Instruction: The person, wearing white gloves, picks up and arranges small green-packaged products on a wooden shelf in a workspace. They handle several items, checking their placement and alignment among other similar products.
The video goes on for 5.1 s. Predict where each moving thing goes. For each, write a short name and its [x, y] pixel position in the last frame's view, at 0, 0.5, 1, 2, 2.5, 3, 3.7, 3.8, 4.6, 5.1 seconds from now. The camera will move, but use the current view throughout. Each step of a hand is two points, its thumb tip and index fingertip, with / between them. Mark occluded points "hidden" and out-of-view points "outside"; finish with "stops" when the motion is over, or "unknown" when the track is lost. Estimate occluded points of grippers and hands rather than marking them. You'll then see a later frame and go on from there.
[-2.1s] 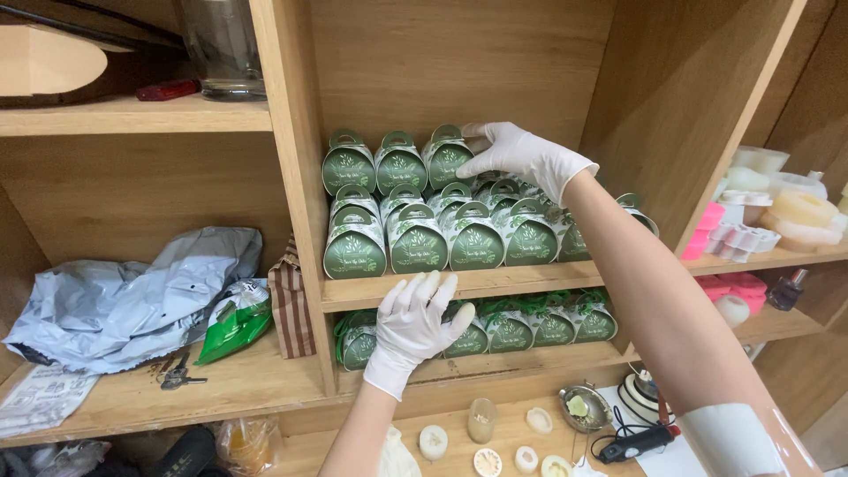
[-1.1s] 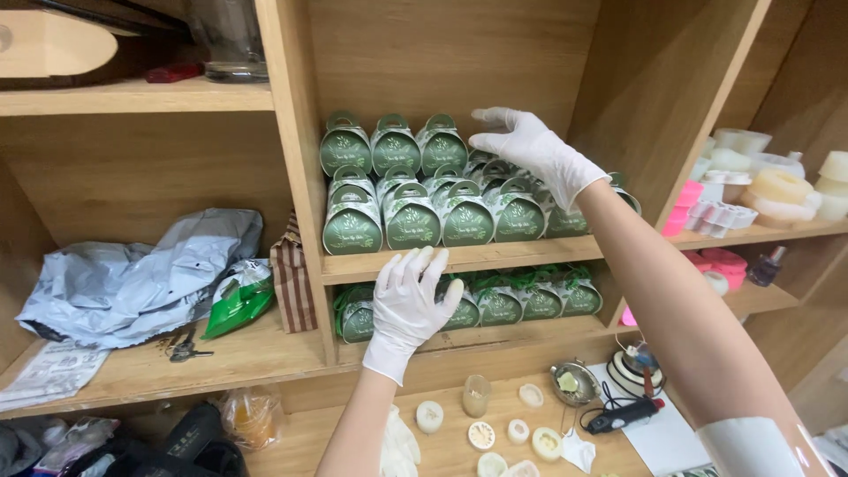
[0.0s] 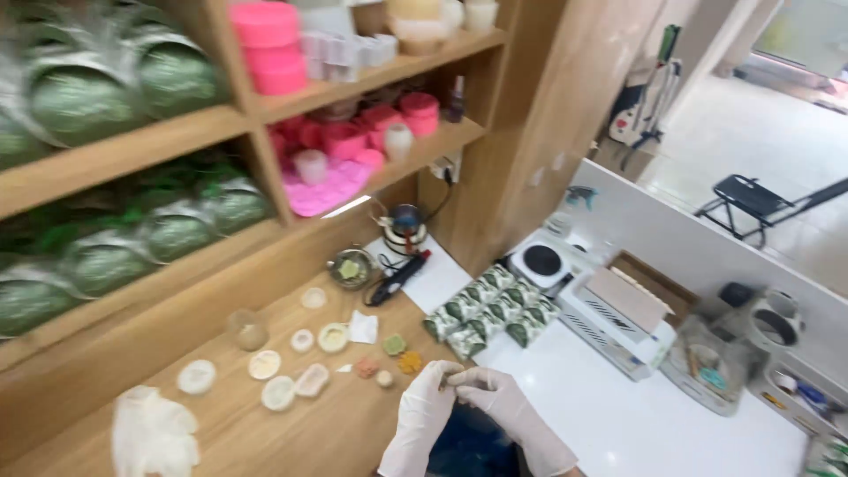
green leaf-print gift box: [525, 329] [525, 329] [525, 329] [552, 307] [477, 321] [338, 332] outside outside outside outside
left hand: [456, 380]/[458, 366] [547, 366]/[538, 358] [524, 361]/[505, 342] [509, 351]/[495, 329] [441, 380]/[424, 357] [294, 403]/[280, 369] outside [16, 304]/outside [62, 255]/outside [63, 254]/outside
right hand: [461, 387]/[453, 378] [542, 350]/[547, 327] [521, 332]/[537, 306] [555, 325]/[570, 293] [495, 339]/[496, 291] [378, 368]/[351, 283] [7, 127]/outside outside outside outside

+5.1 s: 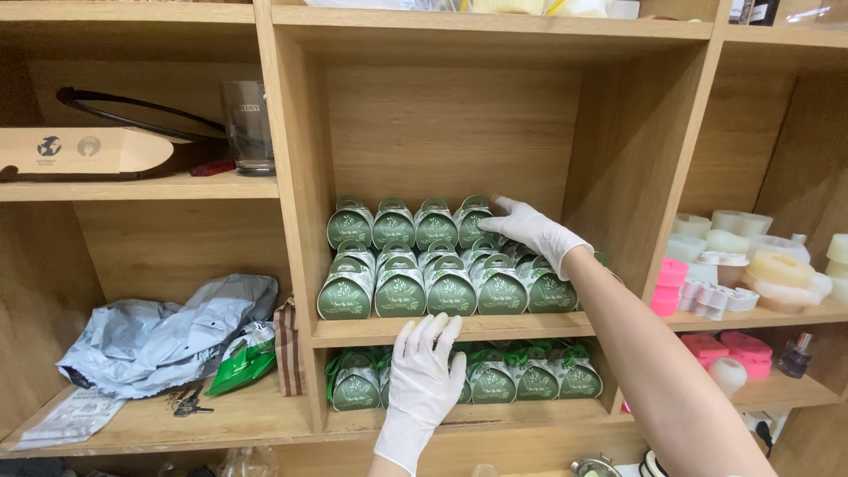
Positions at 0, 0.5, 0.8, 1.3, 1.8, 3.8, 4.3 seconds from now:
left hand: [461, 355]/[455, 318] [469, 366]/[451, 320] outside/[565, 436] outside outside unknown
right hand: [480, 225]/[491, 201] [523, 264]/[518, 241] [604, 441]/[596, 427] outside outside outside outside/[599, 410]

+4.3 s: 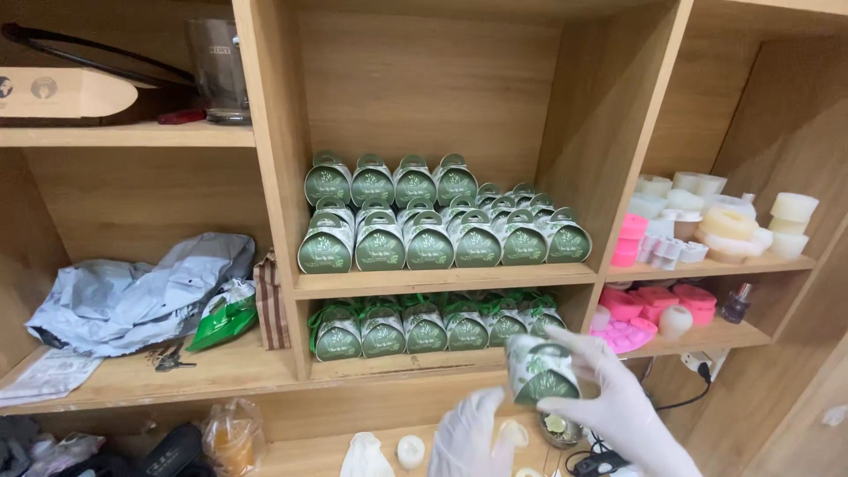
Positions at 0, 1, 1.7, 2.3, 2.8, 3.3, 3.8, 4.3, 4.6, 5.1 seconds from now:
green leaf-print gift box: [541, 371] [487, 149] [479, 159] [495, 172] stops
green leaf-print gift box: outside outside outside outside outside outside outside outside outside [577, 473]
left hand: [507, 427]/[495, 385] [473, 293]/[490, 267] [481, 284]/[485, 250] [531, 419]/[536, 375] outside outside outside outside outside outside/[546, 474]
right hand: [542, 408]/[548, 325] [483, 156]/[493, 133] [484, 160]/[500, 130] [568, 398]/[560, 388] outside outside outside outside outside outside/[576, 436]

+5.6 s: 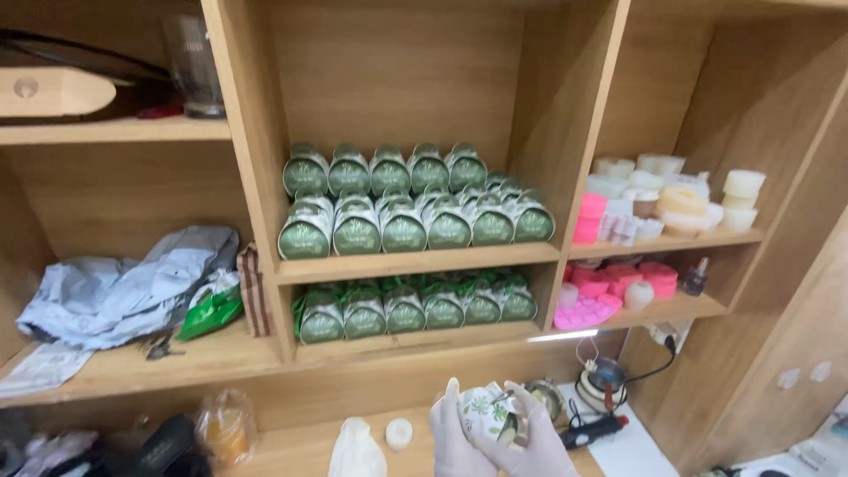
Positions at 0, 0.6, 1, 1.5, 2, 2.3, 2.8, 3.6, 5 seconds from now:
green leaf-print gift box: [488, 415] [498, 194] [493, 123] [494, 142] [495, 159] [523, 173] stops
right hand: [480, 437]/[510, 382] [491, 216]/[529, 160] [484, 128]/[512, 87] [483, 147]/[512, 143] [507, 154]/[513, 157] [574, 271]/[559, 266] outside outside unknown

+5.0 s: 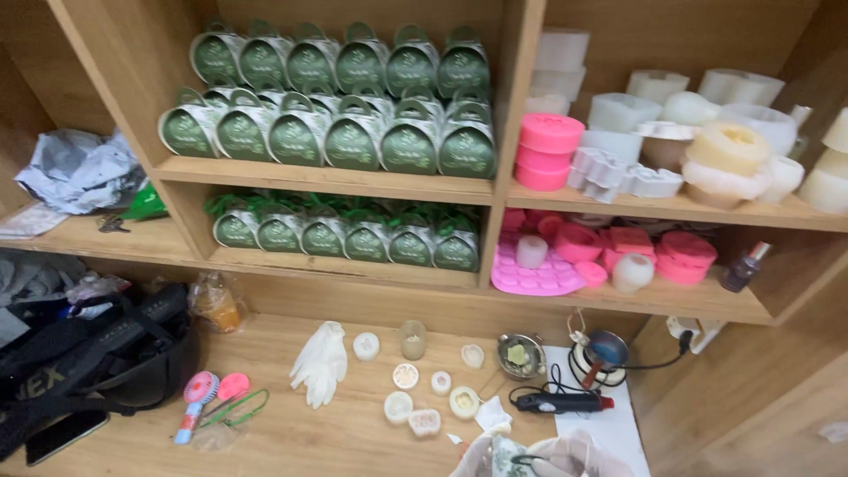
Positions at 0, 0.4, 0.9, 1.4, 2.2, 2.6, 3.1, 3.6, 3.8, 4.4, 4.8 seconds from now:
green leaf-print gift box: hidden [345, 359] [139, 144] [142, 75] [150, 85] [153, 93] stops

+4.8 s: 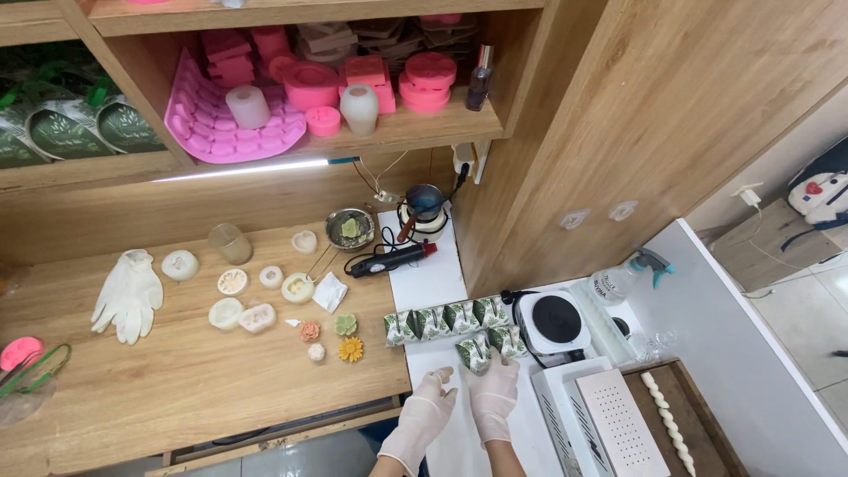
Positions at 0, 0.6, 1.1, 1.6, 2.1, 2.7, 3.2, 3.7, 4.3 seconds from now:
green leaf-print gift box: [474, 352] [397, 344] [106, 335] outside outside outside outside outside hidden
left hand: [453, 394]/[448, 372] [364, 344]/[367, 327] [83, 334]/[123, 294] outside outside outside outside outside [441, 386]/[445, 362]
right hand: [462, 368]/[494, 348] [406, 365]/[431, 312] [85, 407]/[98, 297] outside outside outside outside outside [493, 375]/[489, 358]

